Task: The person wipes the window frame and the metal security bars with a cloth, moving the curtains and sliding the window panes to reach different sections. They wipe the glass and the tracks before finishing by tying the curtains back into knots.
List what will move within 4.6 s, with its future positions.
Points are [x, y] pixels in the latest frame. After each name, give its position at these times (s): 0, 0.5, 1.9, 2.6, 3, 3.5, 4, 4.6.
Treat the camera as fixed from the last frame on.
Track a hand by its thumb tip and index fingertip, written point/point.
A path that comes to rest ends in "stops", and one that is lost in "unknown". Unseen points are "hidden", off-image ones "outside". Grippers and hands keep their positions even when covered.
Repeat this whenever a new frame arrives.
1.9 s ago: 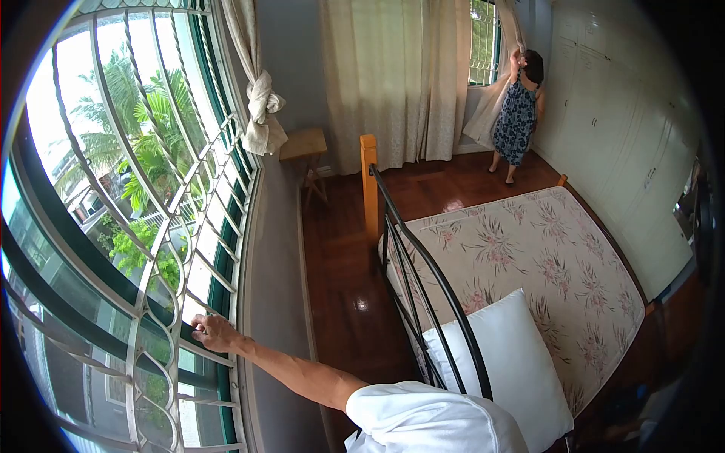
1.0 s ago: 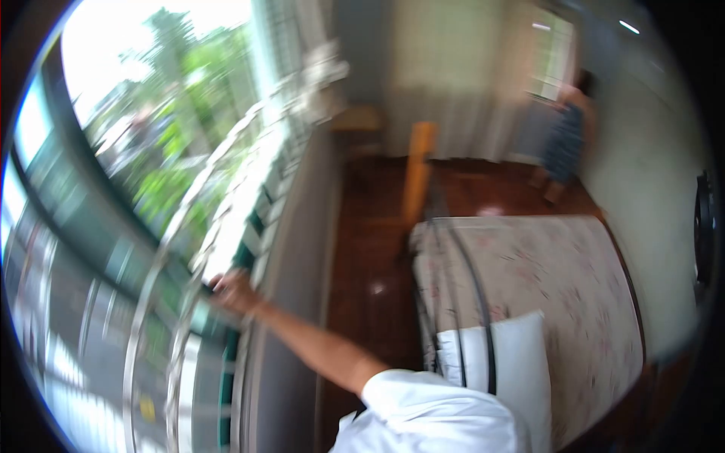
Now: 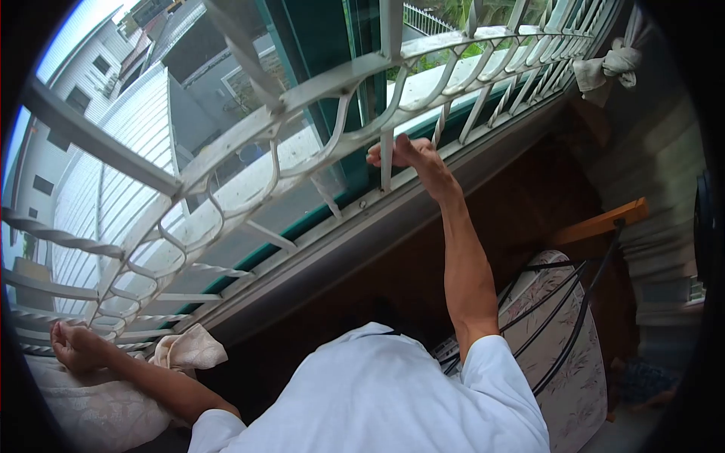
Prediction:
gray cleaning cloth: hidden hidden hidden [292, 347] [369, 294] [412, 227] [421, 191] [435, 199]
left hand: [59, 324]/[57, 322] [76, 335]/[74, 329] [200, 413]/[201, 418] [289, 349]/[280, 349] [345, 296]/[330, 298] [414, 251]/[410, 226] [417, 226]/[414, 223] [418, 218]/[414, 210]
right hand: [397, 136]/[378, 149] [358, 209]/[364, 195] [302, 342]/[305, 328] [311, 329]/[307, 314] [388, 280]/[385, 274] [418, 234]/[417, 211] [427, 186]/[425, 171] [445, 193]/[438, 186]

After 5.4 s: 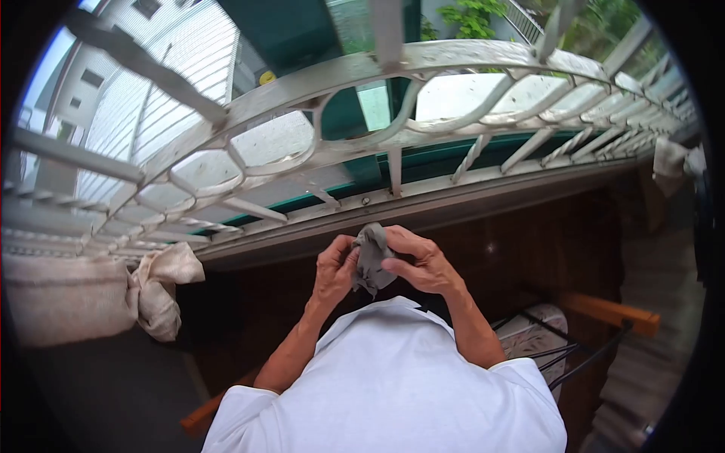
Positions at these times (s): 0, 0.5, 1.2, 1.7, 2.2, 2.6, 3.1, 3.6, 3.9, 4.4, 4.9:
gray cleaning cloth: [370, 258] [365, 204] [367, 228] [374, 246] [376, 247] [368, 248] [380, 245] [378, 230] [372, 226] [377, 228] [387, 229]
left hand: [356, 246]/[360, 243] [356, 243]/[357, 210] [351, 251]/[352, 221] [336, 280]/[339, 251] [351, 252]/[353, 244] [340, 227]/[346, 227] [336, 222]/[341, 226] [370, 270]/[367, 249] [369, 278]/[366, 264] [373, 289]/[375, 284] [348, 268]/[340, 253]
right hand: [382, 264]/[375, 233] [349, 214]/[387, 165] [358, 207]/[385, 177] [388, 251]/[374, 174] [405, 249]/[385, 215] [393, 238]/[386, 235] [420, 261]/[405, 252] [385, 265]/[370, 210] [363, 245]/[366, 192] [337, 200]/[348, 176] [383, 246]/[379, 201]

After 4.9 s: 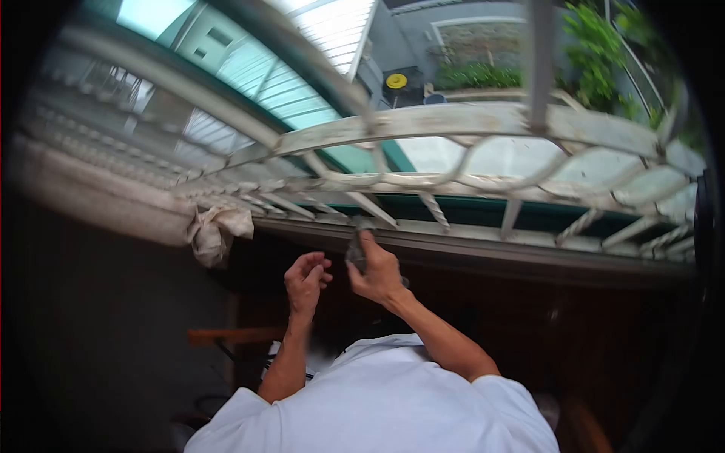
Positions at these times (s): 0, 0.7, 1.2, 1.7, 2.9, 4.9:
gray cleaning cloth: [359, 249] [301, 269] [283, 259] [290, 266] [409, 254] [412, 294]
green-framed sliding window screen: [142, 113] [142, 113] [125, 105] [168, 121] [300, 116] [108, 46]
left hand: [324, 266]/[325, 254] [291, 266]/[291, 256] [274, 262]/[277, 254] [281, 265]/[279, 258] [398, 252]/[396, 192] [386, 293]/[408, 238]
right hand: [352, 261]/[358, 226] [308, 265]/[295, 253] [86, 78]/[74, 85] [115, 82]/[106, 61] [493, 253]/[486, 235] unknown

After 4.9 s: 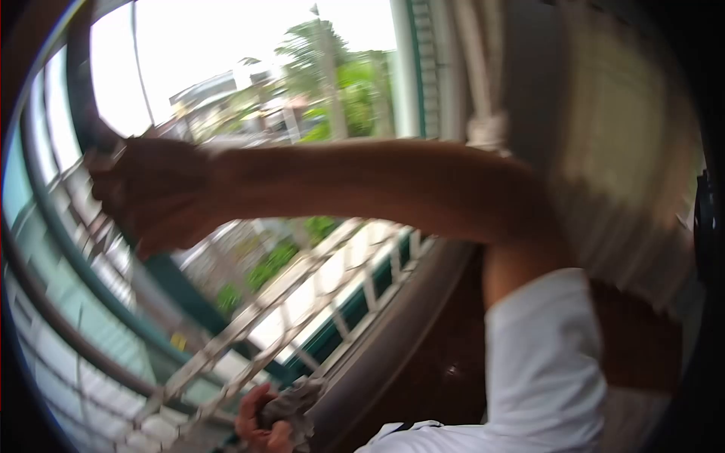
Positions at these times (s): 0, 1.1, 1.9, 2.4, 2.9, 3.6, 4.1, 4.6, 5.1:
gray cleaning cloth: [292, 408] [308, 262] [315, 251] [361, 265] [321, 250] [393, 309] [382, 304] [379, 294] [405, 281]
green-framed sliding window screen: [79, 294] [140, 242] [154, 240] [186, 223] stops
left hand: [281, 416]/[264, 388] [283, 289]/[243, 237] [289, 267]/[249, 227] [369, 267]/[341, 252] [299, 248]/[284, 222] [370, 304]/[354, 299] [371, 304]/[359, 296] [363, 294]/[353, 285] [401, 284]/[393, 277]
right hand: [102, 145]/[116, 193] [262, 169]/[245, 157] [239, 185]/[220, 162] [374, 277]/[352, 251] [394, 223]/[381, 195] [430, 213]/[424, 205] [421, 253]/[416, 245] [413, 285]/[402, 276] [408, 283]/[402, 276]

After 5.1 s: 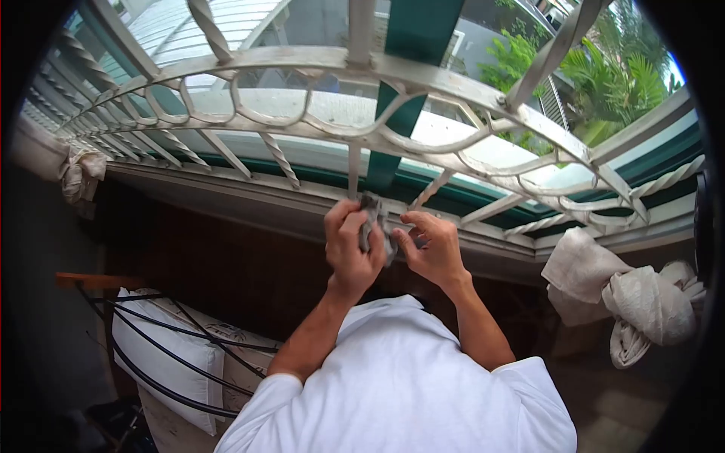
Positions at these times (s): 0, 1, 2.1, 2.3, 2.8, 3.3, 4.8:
gray cleaning cloth: [375, 226] [444, 160] hidden [371, 207] [420, 187] hidden hidden
left hand: [372, 220]/[367, 202] [436, 139]/[417, 114] unknown
right hand: [396, 230]/[404, 216] [428, 248]/[434, 237] [421, 245]/[427, 232] [429, 257]/[436, 247] [457, 241]/[466, 231] unknown

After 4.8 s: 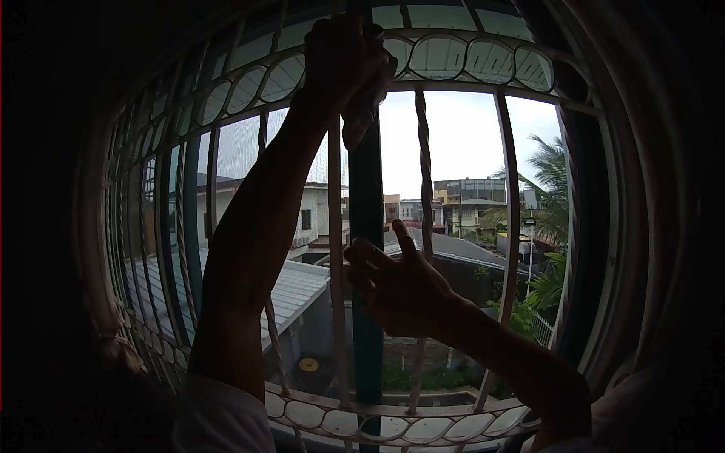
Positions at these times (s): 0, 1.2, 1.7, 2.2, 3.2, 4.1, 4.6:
gray cleaning cloth: [368, 91] [366, 23] [361, 129] [350, 377] outside outside outside
green-framed sliding window screen: [283, 226] [287, 184] [291, 247] [303, 345] outside stops
left hand: [377, 36]/[365, 23] [368, 10]/[362, 6] unknown

